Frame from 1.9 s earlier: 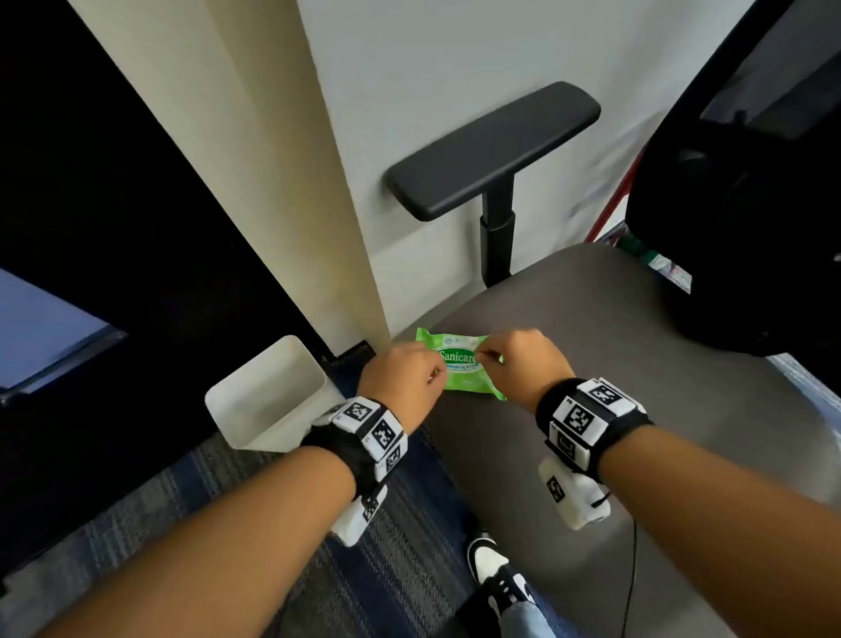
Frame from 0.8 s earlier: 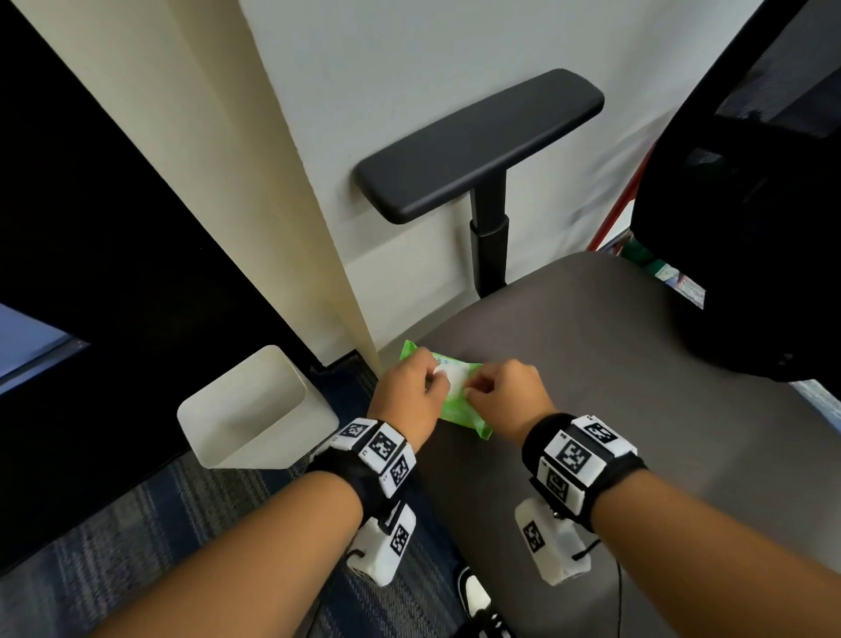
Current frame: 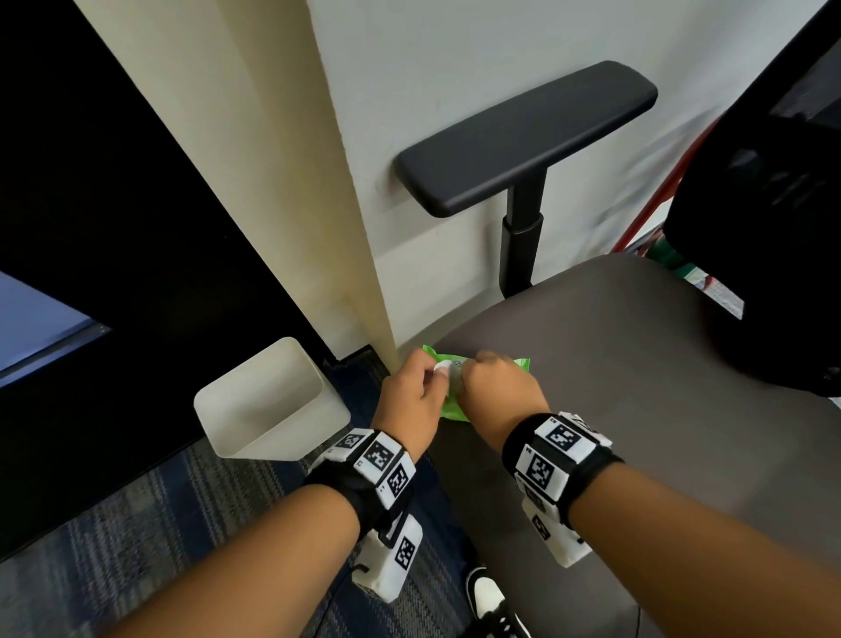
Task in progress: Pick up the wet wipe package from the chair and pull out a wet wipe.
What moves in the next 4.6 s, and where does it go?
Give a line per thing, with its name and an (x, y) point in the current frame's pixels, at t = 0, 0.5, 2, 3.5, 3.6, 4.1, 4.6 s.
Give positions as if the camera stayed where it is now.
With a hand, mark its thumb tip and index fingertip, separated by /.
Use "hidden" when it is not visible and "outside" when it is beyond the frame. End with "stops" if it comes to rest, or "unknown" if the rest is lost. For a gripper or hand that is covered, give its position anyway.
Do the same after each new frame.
green wet wipe package: (459, 385) (461, 388) (468, 401) (459, 405) (461, 406) (467, 408) (471, 410)
left hand: (443, 369)/(441, 378) (447, 369)/(443, 379) (450, 380)/(445, 388) (451, 388)/(445, 398) (451, 389)/(444, 400) (455, 395)/(446, 407) (456, 395)/(448, 408)
right hand: (468, 379)/(466, 374) (482, 392)/(479, 380) (493, 396)/(474, 402) (463, 407)/(476, 403) (468, 398)/(487, 403) (483, 374)/(478, 388) (483, 379)/(486, 387)

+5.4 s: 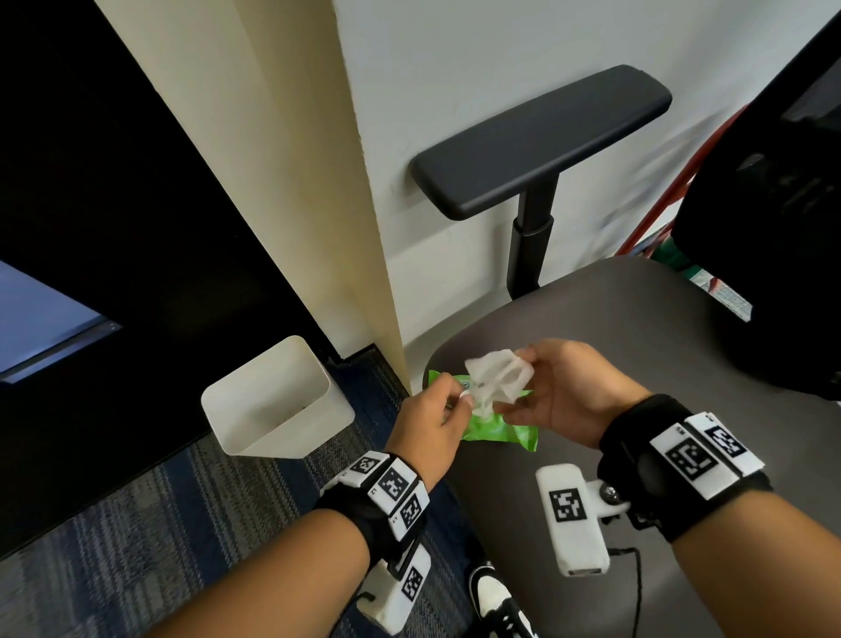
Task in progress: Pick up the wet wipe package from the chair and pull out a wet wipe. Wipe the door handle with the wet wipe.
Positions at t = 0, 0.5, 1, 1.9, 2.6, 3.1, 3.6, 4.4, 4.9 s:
green wet wipe package: (485, 416) (492, 415) (487, 417) (495, 416) (446, 560) hidden hidden hidden hidden
white wet wipe: (498, 379) (524, 381) (504, 412) (500, 361) outside hidden hidden hidden hidden
left hand: (470, 396)/(462, 409) (464, 389)/(456, 401) (482, 398)/(474, 408) (474, 443)/(499, 402) outside unknown
right hand: (517, 363)/(495, 371) (542, 342)/(542, 367) (505, 373)/(506, 397) (523, 312)/(522, 337) outside unknown

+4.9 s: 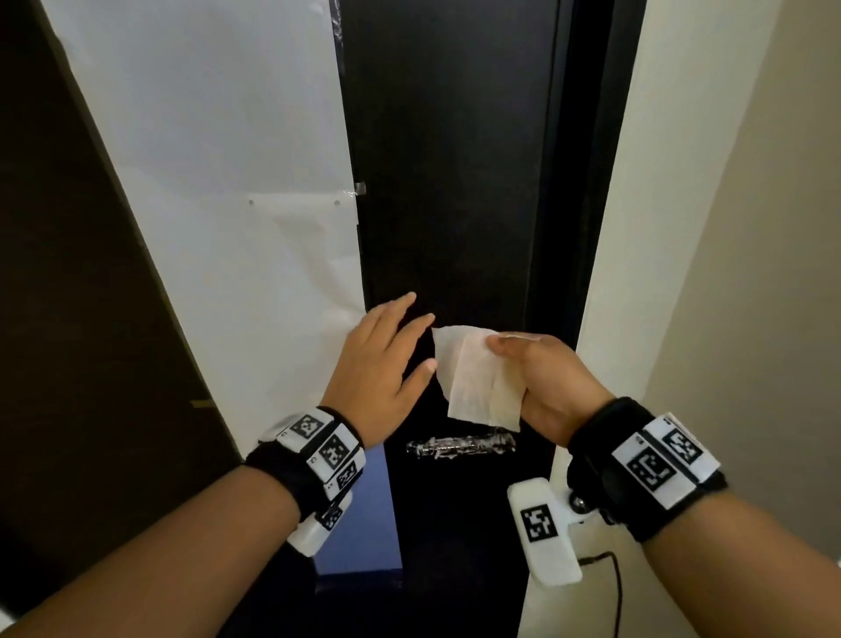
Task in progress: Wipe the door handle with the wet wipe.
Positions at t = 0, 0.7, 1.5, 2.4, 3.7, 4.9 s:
white wet wipe: (478, 376) (519, 398) (501, 434) (505, 437) (518, 413) (416, 432)
left hand: (432, 357)/(429, 312) (439, 375)/(430, 302) stops
right hand: (489, 344)/(472, 344) (528, 384)/(514, 372) (506, 423)/(488, 409) (492, 453)/(494, 426) (544, 389)/(520, 384) (430, 422)/(419, 440)

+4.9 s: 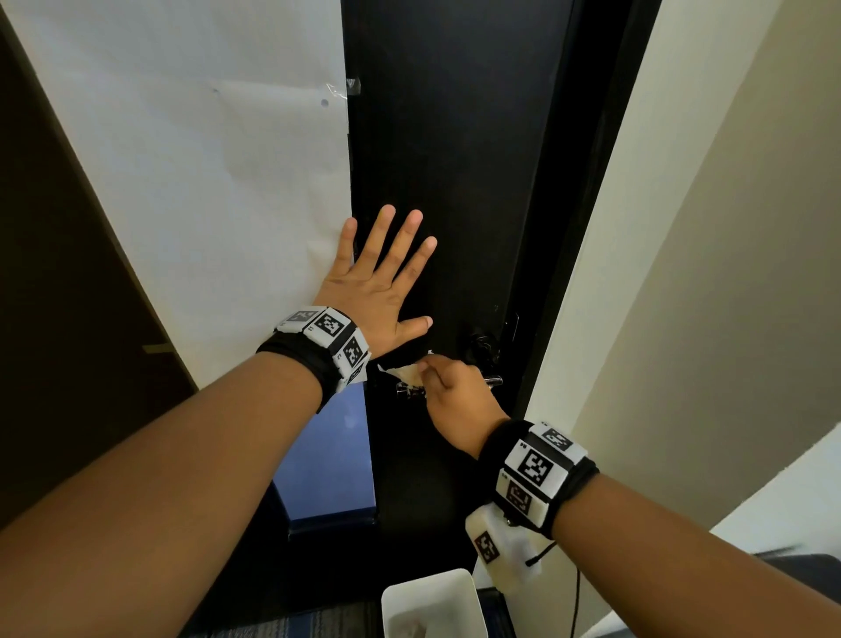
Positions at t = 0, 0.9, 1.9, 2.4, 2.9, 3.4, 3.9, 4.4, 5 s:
white wet wipe: (409, 372) (476, 361) (394, 387) (474, 346) (445, 378) (405, 388) (442, 362) (446, 372) (439, 365)
left hand: (432, 317)/(428, 232) (431, 315)/(427, 235) (432, 317)/(428, 235) (433, 314)/(426, 233) (429, 319)/(425, 258) (395, 354)/(429, 323) (427, 356)/(407, 373) (429, 346)/(429, 359) (428, 338)/(432, 347)
right hand: (424, 362)/(412, 380) (485, 379)/(471, 360) (412, 385)/(395, 396) (505, 324)/(476, 318) (452, 392)/(445, 361) (417, 390)/(396, 387) (449, 327)/(435, 337) (449, 317)/(439, 334) (463, 332)/(445, 341)

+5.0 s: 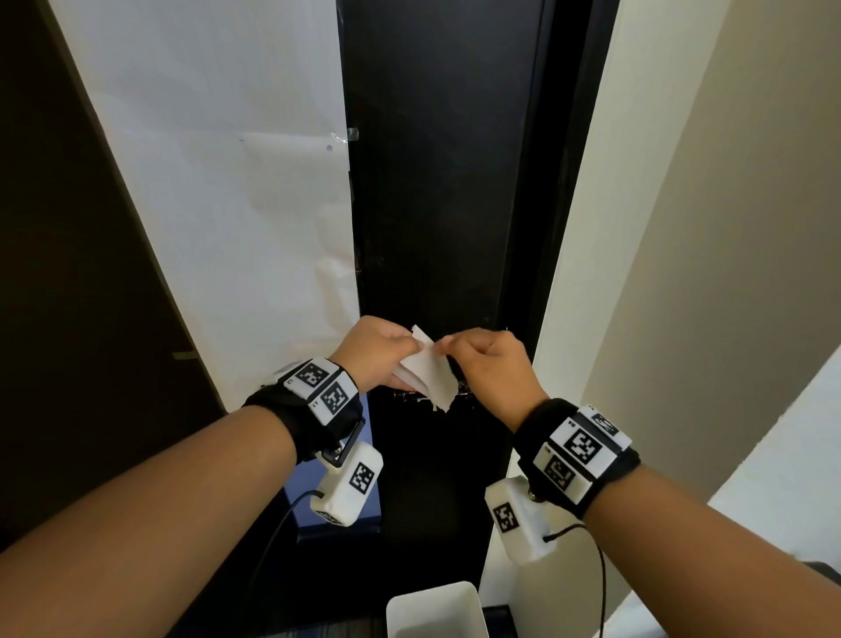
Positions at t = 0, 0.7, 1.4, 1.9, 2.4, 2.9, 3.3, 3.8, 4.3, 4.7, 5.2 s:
white wet wipe: (430, 368) (491, 333) (472, 365) (415, 377) (479, 352) (484, 396) (479, 408) (453, 399) (472, 421) (449, 413) (425, 417)
left hand: (420, 344)/(425, 353) (417, 332)/(426, 312) (389, 354)/(423, 308) (384, 351)/(423, 310) (381, 351)/(424, 309) (382, 351)/(423, 310) (384, 351)/(425, 309) (396, 349)/(424, 311) stops
right hand: (450, 338)/(435, 346) (500, 319)/(492, 316) (454, 388)/(449, 382) (402, 391)/(403, 406) (497, 329)/(473, 330) (493, 369)/(480, 361) (490, 389)/(491, 371) (448, 401)/(449, 378) (485, 407)/(483, 388) (462, 401)/(446, 394) (437, 411)/(426, 398)

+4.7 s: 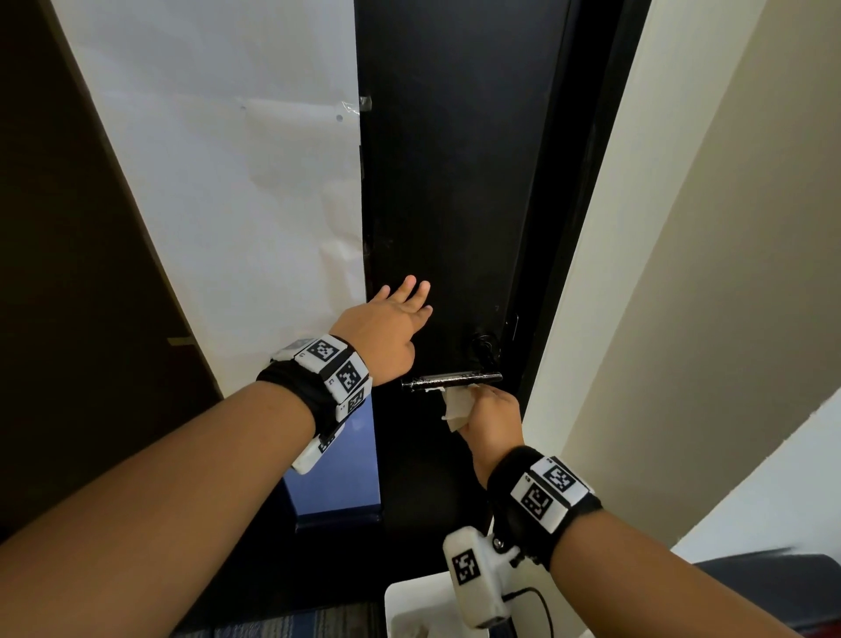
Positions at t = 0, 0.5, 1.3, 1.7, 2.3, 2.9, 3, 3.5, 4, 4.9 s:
white wet wipe: (459, 405) (434, 409) (455, 395) (458, 359) (453, 360) (452, 355) (447, 351) (451, 346) (453, 350) (464, 347)
left hand: (405, 334)/(435, 298) (403, 338)/(435, 299) (402, 332)/(437, 296) (400, 336)/(435, 299) (404, 335)/(428, 312) (430, 317)/(435, 325) (425, 310)/(431, 321) (426, 310)/(431, 319) (447, 322)/(450, 330) (447, 326)/(450, 318)
right hand: (472, 393)/(456, 386) (446, 403)/(435, 389) (472, 384)/(454, 365) (464, 392)/(458, 352) (470, 344)/(443, 336) (479, 342)/(463, 333) (481, 348)/(469, 342) (484, 330)/(481, 350) (478, 322)/(469, 352) (474, 335)/(470, 332)

